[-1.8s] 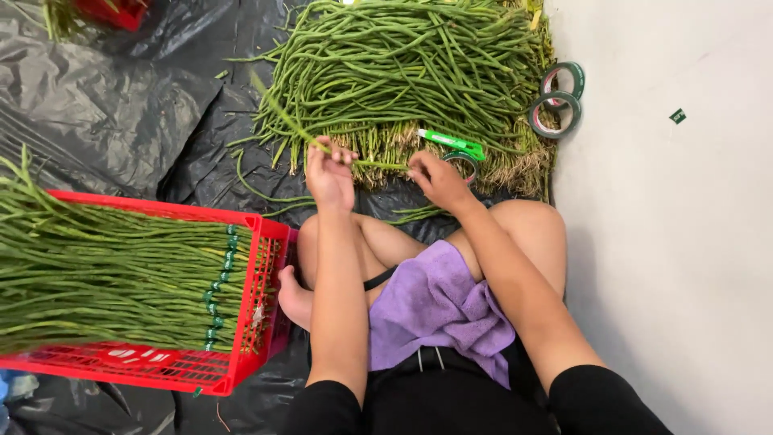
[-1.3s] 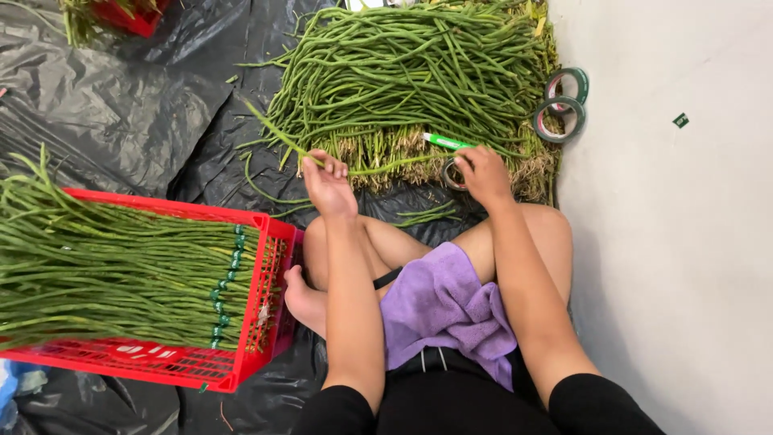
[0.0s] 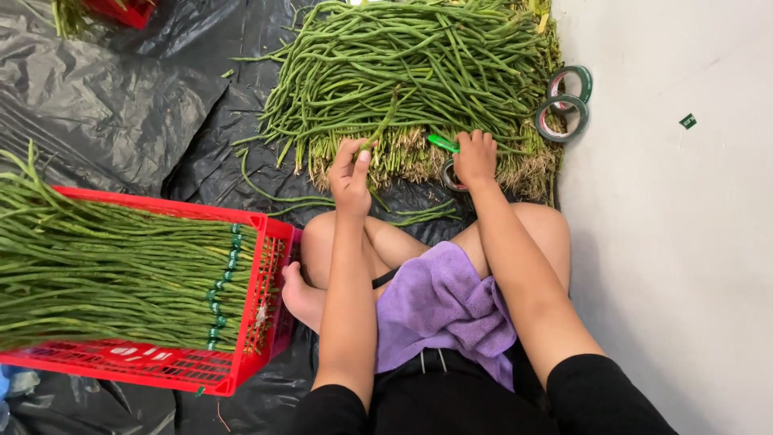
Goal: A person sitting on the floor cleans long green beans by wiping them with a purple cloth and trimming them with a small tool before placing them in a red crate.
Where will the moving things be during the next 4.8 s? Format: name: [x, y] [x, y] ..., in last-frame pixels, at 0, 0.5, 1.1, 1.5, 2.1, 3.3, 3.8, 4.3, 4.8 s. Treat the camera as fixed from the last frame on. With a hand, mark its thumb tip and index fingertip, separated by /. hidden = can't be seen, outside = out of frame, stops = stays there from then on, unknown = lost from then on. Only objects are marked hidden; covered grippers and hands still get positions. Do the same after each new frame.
long green bean: [370, 141] [378, 144] [405, 145] [427, 166] [433, 150] [399, 144] [404, 147] [399, 146] [368, 135]
green utility knife: [449, 145] [448, 142] [469, 124] [486, 132] [472, 133] [441, 136] [440, 137] [451, 136] [454, 128]
left hand: [364, 149]/[377, 141] [374, 150]/[382, 145] [401, 155]/[406, 132] [436, 165]/[447, 150] [431, 154]/[437, 148] [395, 143]/[404, 134] [403, 148]/[409, 140] [394, 147]/[403, 142] [363, 135]/[373, 130]
right hand: [455, 155]/[460, 141] [459, 150]/[462, 142] [448, 144]/[452, 129] [452, 147]/[454, 140] [472, 138]/[448, 127] [440, 155]/[439, 140] [439, 156]/[435, 141] [445, 152]/[442, 137] [453, 150]/[456, 136]

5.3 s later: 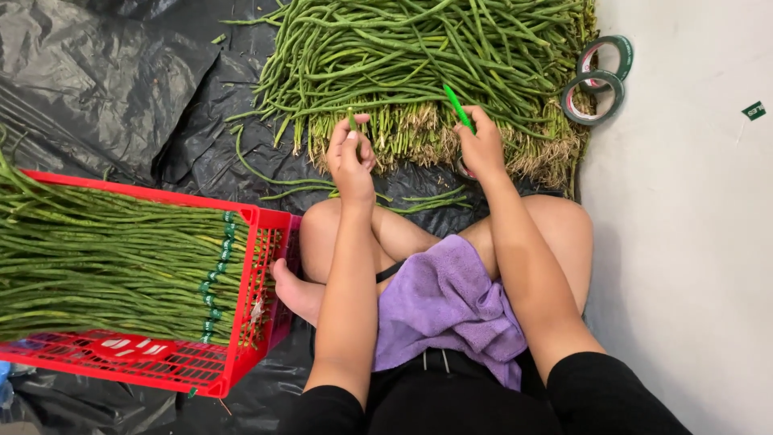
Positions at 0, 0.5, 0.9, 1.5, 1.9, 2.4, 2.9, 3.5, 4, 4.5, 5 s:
long green bean: [355, 133] [430, 143] [435, 145] [436, 138] [445, 143] [391, 123] [346, 139] [414, 132] [429, 133] [420, 155] [453, 110]
green utility knife: [459, 109] [461, 126] [469, 124] [468, 117] [489, 111] [430, 136] [422, 145] [424, 156] [433, 171] [435, 181] [463, 163]
left hand: [353, 133]/[368, 117] [422, 150]/[437, 148] [429, 150]/[438, 151] [431, 149]/[435, 143] [442, 154]/[439, 144] [406, 137]/[412, 128] [331, 135]/[335, 129] [370, 124]/[386, 115] [362, 129]/[369, 133] [350, 130]/[356, 148] [449, 160]/[456, 146]
right hand: [458, 129]/[454, 113] [441, 144]/[443, 136] [445, 139]/[447, 132] [454, 130]/[454, 120] [468, 122]/[468, 119] [426, 152]/[422, 135] [414, 171]/[414, 148] [442, 141]/[429, 138] [453, 150]/[436, 148] [448, 155]/[435, 153] [455, 149]/[446, 139]

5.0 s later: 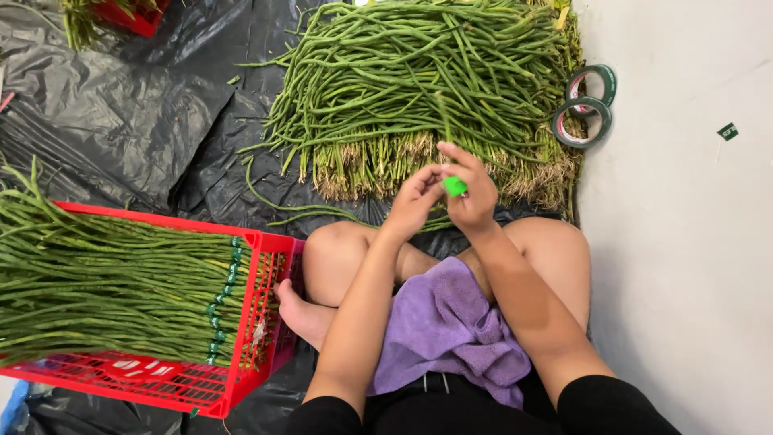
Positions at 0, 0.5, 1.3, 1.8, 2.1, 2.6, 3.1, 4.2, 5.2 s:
long green bean: [444, 139] [426, 159] [434, 176] [437, 171] [436, 171] [437, 171] [384, 150] [380, 157] [397, 282]
green utility knife: [454, 186] [486, 156] [502, 138] [486, 150] [498, 145] [512, 143] [450, 153] [465, 150] [465, 150]
purple cloth: [446, 330] [446, 330] [446, 330] [446, 330] [446, 330] [446, 330] [446, 330] [446, 342] [444, 396]
left hand: [445, 185]/[451, 171] [416, 166]/[426, 163] [431, 182]/[436, 173] [432, 176]/[440, 176] [430, 176]/[437, 174] [431, 176]/[433, 171] [384, 160]/[389, 153] [379, 167]/[385, 162] [387, 297]/[394, 289]
right hand: [445, 173]/[438, 165] [474, 152]/[468, 148] [470, 147]/[485, 144] [453, 164]/[473, 161] [463, 155]/[481, 154] [474, 149]/[492, 154] [461, 170]/[462, 159] [465, 294]/[466, 281] [521, 380]/[501, 331]

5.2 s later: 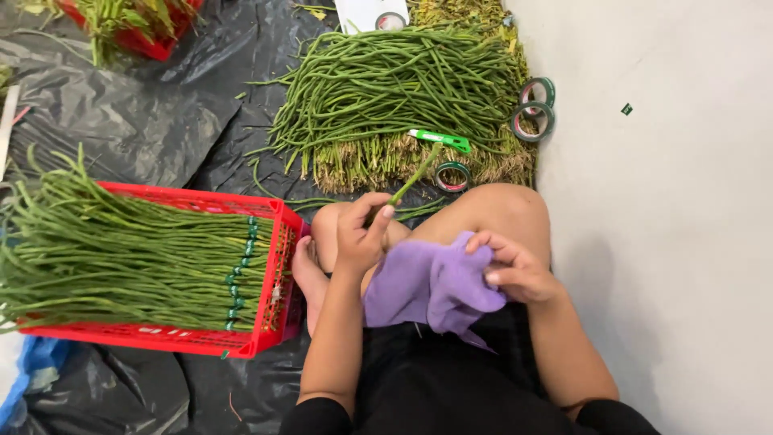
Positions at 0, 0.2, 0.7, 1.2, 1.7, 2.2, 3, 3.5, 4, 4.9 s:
long green bean: [397, 197] [390, 212] [446, 200] [460, 203] [462, 185] [459, 176] [447, 190] [457, 208] [425, 181] [413, 182]
purple cloth: [435, 284] [444, 267] [474, 217] [476, 209] [471, 189] [472, 179] [478, 192] [474, 178] [453, 185] [440, 203]
left hand: [390, 208]/[395, 203] [383, 221]/[386, 217] [439, 210]/[445, 204] [464, 212]/[465, 208] [460, 193]/[464, 186] [451, 183]/[460, 176] [438, 199]/[444, 191] [453, 219]/[455, 213] [448, 219]/[450, 216] [425, 179]/[425, 182]
right hand: [492, 279]/[475, 249] [503, 285]/[490, 225] [481, 205]/[504, 187] [476, 189]/[494, 181] [493, 165]/[499, 164] [490, 158]/[496, 153] [484, 181]/[496, 174] [483, 172]/[499, 161] [445, 192]/[463, 151] [440, 200]/[438, 197]

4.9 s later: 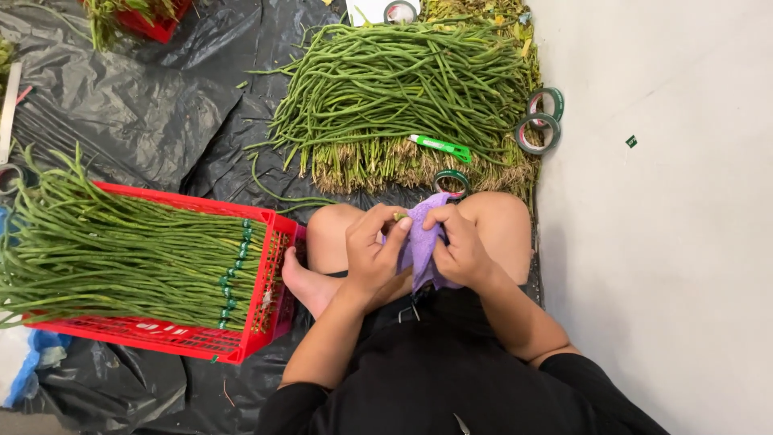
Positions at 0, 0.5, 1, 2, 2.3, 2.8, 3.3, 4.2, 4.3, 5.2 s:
long green bean: [399, 217] [390, 219] [378, 218] [348, 212] [354, 206] [325, 197] [330, 201] [292, 210] [243, 219] [138, 153]
purple cloth: [425, 242] [418, 244] [419, 244] [414, 247] [414, 245] [431, 255] [450, 258] [486, 261] [491, 262] [435, 296]
left hand: [411, 216]/[411, 218] [380, 214]/[388, 211] [343, 204]/[352, 203] [375, 213]/[383, 243] [345, 197]/[363, 223] [262, 180]/[285, 195] [256, 186]/[279, 195] [208, 209]/[239, 221] [199, 221]/[230, 232] [146, 142]/[140, 147]
right hand: [428, 230]/[426, 228] [421, 235]/[421, 232] [421, 236]/[420, 231] [410, 234]/[397, 227] [411, 231]/[400, 226] [437, 235]/[430, 230] [474, 242]/[468, 236] [535, 253]/[532, 248] [544, 252]/[544, 249] [495, 316]/[505, 308]

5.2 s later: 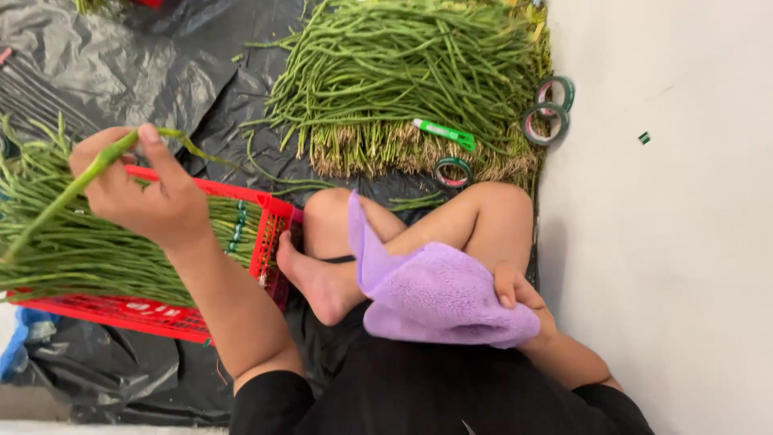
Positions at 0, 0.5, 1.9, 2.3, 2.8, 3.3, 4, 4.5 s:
long green bean: [133, 139] [306, 132] [334, 168] [359, 167] [350, 164] [351, 168] [348, 170] [346, 173]
purple cloth: [437, 288] [418, 290] [426, 263] stops
left hand: [141, 127]/[135, 132] [340, 149]/[337, 147] [378, 177]/[374, 169] [408, 179]/[408, 168] [397, 176]/[395, 179] [420, 206]/[423, 179] [424, 196]/[425, 181] [426, 196]/[418, 182]
right hand: [500, 312]/[510, 304] [506, 271]/[476, 242] [420, 185]/[419, 182] [440, 178]/[429, 170] [456, 167]/[448, 164] [457, 165]/[452, 160] [440, 188]/[429, 186] [434, 180]/[428, 180]

